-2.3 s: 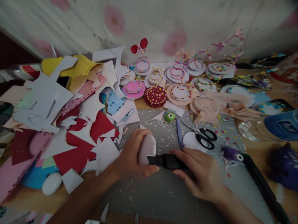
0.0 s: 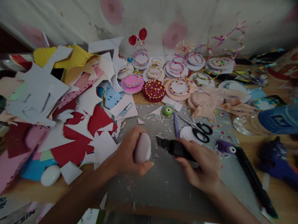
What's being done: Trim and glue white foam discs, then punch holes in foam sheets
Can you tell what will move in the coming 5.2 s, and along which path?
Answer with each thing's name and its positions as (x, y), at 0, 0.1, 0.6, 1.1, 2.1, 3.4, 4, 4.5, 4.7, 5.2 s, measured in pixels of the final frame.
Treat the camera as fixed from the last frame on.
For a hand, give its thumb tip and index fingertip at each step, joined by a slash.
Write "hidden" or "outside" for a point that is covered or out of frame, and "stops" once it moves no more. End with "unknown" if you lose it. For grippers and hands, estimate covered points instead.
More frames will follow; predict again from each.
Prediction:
stack of white foam discs: (142, 148) (142, 145) (142, 147) (145, 155) (142, 151) (143, 142) (145, 148) stops
black utility knife: (178, 149) (174, 154) (172, 156) (174, 144) (169, 156) (167, 151) (184, 137) (173, 144) (176, 144) (172, 148)
left hand: (151, 164)/(150, 137) (149, 160)/(148, 131) (146, 160)/(148, 137) (146, 168)/(149, 143) (146, 168)/(149, 142) (141, 146)/(139, 153) (145, 150)/(140, 158) (145, 150)/(141, 158) stops
right hand: (178, 154)/(176, 138) (174, 161)/(171, 144) (172, 162)/(168, 145) (176, 151)/(174, 138) (172, 158)/(168, 143) (167, 158)/(166, 144) (180, 143)/(180, 130) (174, 150)/(173, 137) (176, 149)/(175, 137) (174, 152)/(172, 139)

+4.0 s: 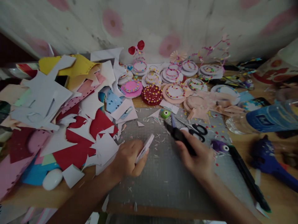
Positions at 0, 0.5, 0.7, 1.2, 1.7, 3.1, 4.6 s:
stack of white foam discs: (145, 148) (145, 149) (145, 147) (146, 148) (149, 146) (136, 142) (145, 152)
black utility knife: (181, 137) (171, 144) (174, 143) (170, 147) (169, 154) (184, 136) (164, 164)
left hand: (145, 150)/(141, 158) (145, 150)/(142, 157) (145, 149)/(143, 157) (145, 151)/(143, 158) (146, 151)/(145, 158) (126, 139)/(146, 128) (154, 176)/(154, 137)
right hand: (177, 142)/(177, 131) (172, 149)/(170, 137) (174, 148)/(172, 136) (172, 151)/(170, 139) (172, 161)/(169, 147) (181, 142)/(182, 132) (159, 172)/(168, 166)

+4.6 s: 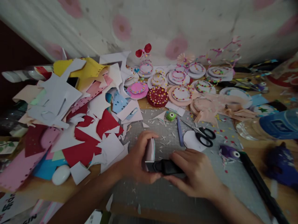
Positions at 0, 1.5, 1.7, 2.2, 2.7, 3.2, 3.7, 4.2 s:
stack of white foam discs: (150, 154) (148, 155) (149, 161) (149, 156) (149, 157) stops
left hand: (159, 179)/(160, 139) (160, 177)/(157, 147) (160, 180)/(156, 151) (161, 184)/(155, 148) (161, 183)/(155, 149) (161, 179)/(154, 154) (160, 185)/(155, 149) (160, 182)/(153, 154)
right hand: (164, 175)/(174, 169) (162, 176)/(172, 169) (165, 171)/(175, 166) (164, 180)/(174, 172) (165, 181)/(174, 174) (163, 180)/(174, 173) (164, 183)/(174, 174) (163, 182)/(173, 174)

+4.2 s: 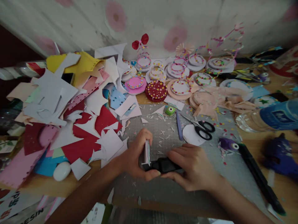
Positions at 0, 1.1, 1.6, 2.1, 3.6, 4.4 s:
left hand: (158, 175)/(152, 148) (157, 176)/(152, 148) (158, 176)/(152, 148) (158, 177)/(153, 148) (155, 169)/(150, 153) (157, 169)/(152, 158)

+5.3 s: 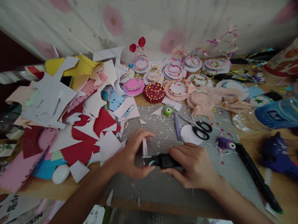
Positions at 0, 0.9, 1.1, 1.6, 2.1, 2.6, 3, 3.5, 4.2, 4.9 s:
stack of white foam discs: (144, 150) (144, 154) (144, 154) (144, 157) (145, 158) (144, 158) (144, 159) (144, 160) (143, 160) (145, 147)
black utility knife: (167, 161) (163, 166) (164, 165) (164, 168) (164, 166) (164, 168) (163, 167) (164, 170) (163, 167) (176, 152)
left hand: (150, 167)/(156, 136) (154, 175)/(147, 151) (153, 173)/(147, 152) (155, 179)/(148, 154) (155, 172)/(147, 158) (156, 179)/(149, 155) (154, 174)/(148, 159) (158, 182)/(151, 157) (153, 175)/(146, 159) (147, 159)/(152, 127)
right hand: (161, 170)/(171, 162) (159, 175)/(170, 166) (159, 175)/(169, 166) (159, 177)/(169, 167) (159, 176)/(169, 167) (159, 179)/(170, 169) (159, 176)/(169, 167) (159, 182)/(171, 172) (158, 177)/(168, 168) (168, 159)/(173, 152)

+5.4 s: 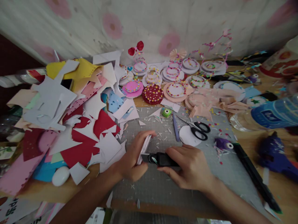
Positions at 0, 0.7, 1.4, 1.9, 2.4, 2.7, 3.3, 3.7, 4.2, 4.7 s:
stack of white foam discs: (144, 149) (142, 148) (146, 143) (150, 144) (148, 143) (147, 142) (145, 142) (151, 150) (154, 145) (151, 144)
black utility knife: (165, 160) (168, 153) (169, 151) (169, 153) (170, 153) (172, 149) (174, 151) (183, 136) (165, 155) (167, 154)
left hand: (145, 165)/(156, 135) (142, 163)/(154, 134) (147, 147)/(156, 133) (146, 149)/(155, 135) (142, 148)/(152, 133) (142, 147)/(151, 133) (141, 146)/(148, 133) (144, 154)/(154, 141) (148, 152)/(160, 139) (145, 149)/(153, 141)
right hand: (159, 166)/(169, 163) (162, 158)/(172, 156) (162, 158)/(172, 156) (161, 159)/(171, 157) (163, 158)/(171, 155) (163, 156)/(172, 154) (166, 155)/(172, 152) (175, 140)/(179, 140) (164, 164)/(161, 146) (161, 163)/(165, 153)

